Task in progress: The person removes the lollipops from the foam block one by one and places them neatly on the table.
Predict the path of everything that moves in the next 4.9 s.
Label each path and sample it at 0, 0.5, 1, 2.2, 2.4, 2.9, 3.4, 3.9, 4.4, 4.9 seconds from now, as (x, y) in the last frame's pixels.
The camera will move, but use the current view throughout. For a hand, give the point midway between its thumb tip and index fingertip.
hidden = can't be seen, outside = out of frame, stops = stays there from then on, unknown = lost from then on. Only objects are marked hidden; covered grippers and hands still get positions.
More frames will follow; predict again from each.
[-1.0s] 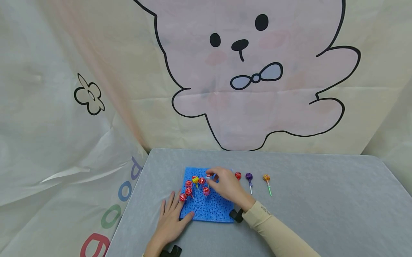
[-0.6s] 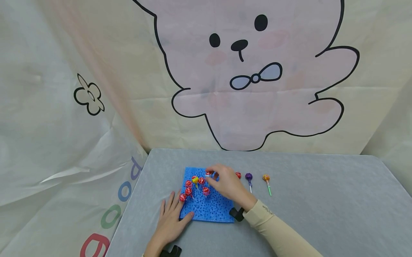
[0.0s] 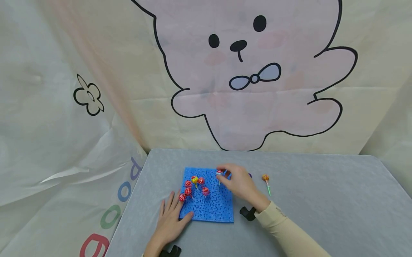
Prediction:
blue lollipop with yellow stick: (220, 173) (237, 174) (252, 174) (285, 176) (288, 176) (282, 177) (278, 179) (276, 182) stops
right hand: (219, 175) (236, 176) (253, 175) (286, 175) (288, 176) (283, 175) (277, 177) (277, 181) (278, 180) (279, 168)

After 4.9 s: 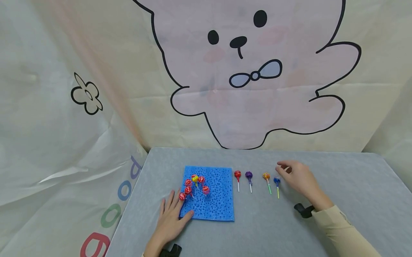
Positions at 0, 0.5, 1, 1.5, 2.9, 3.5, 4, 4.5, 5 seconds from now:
right hand: (280, 167) (279, 166) (272, 171) (255, 178) (212, 191) (204, 193) (204, 193) (201, 187) (203, 187)

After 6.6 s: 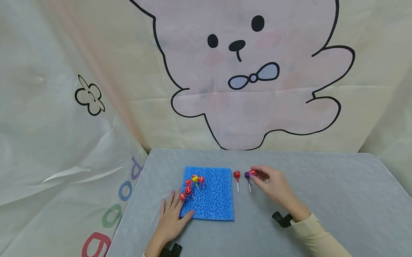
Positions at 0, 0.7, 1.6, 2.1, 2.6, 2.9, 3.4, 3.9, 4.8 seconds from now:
pink lollipop: (253, 173) (278, 172) (295, 176) (292, 177) (288, 178) (286, 179) (283, 181) stops
right hand: (255, 175) (279, 174) (297, 175) (293, 176) (288, 177) (287, 178) (286, 180) (289, 173) (286, 166)

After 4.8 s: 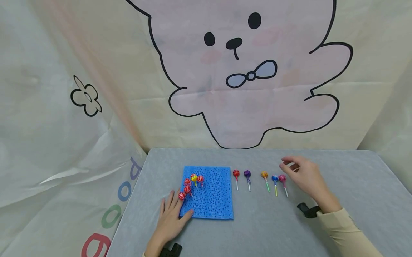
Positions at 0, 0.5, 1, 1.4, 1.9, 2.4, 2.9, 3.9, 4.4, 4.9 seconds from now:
right hand: (285, 164) (276, 165) (261, 167) (245, 171) (224, 176) (215, 177) (206, 179) (199, 180) (199, 179) (197, 177)

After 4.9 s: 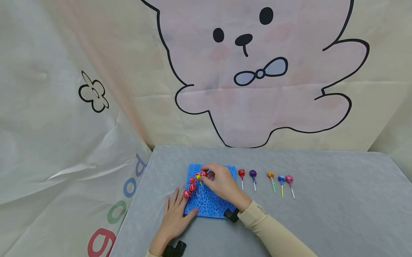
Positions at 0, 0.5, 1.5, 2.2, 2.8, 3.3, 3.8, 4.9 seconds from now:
pink lollipop: (203, 173) (210, 173) (238, 170) (247, 170) (248, 172) (247, 182) (245, 194) (242, 198)
right hand: (203, 176) (209, 175) (239, 171) (247, 171) (248, 173) (248, 184) (245, 194) (244, 196)

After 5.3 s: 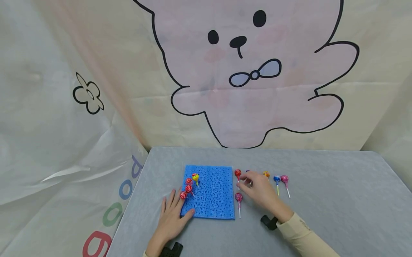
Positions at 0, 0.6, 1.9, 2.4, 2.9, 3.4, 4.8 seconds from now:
right hand: (241, 184) (244, 173) (207, 192) (195, 198) (186, 202) (182, 199) (180, 194)

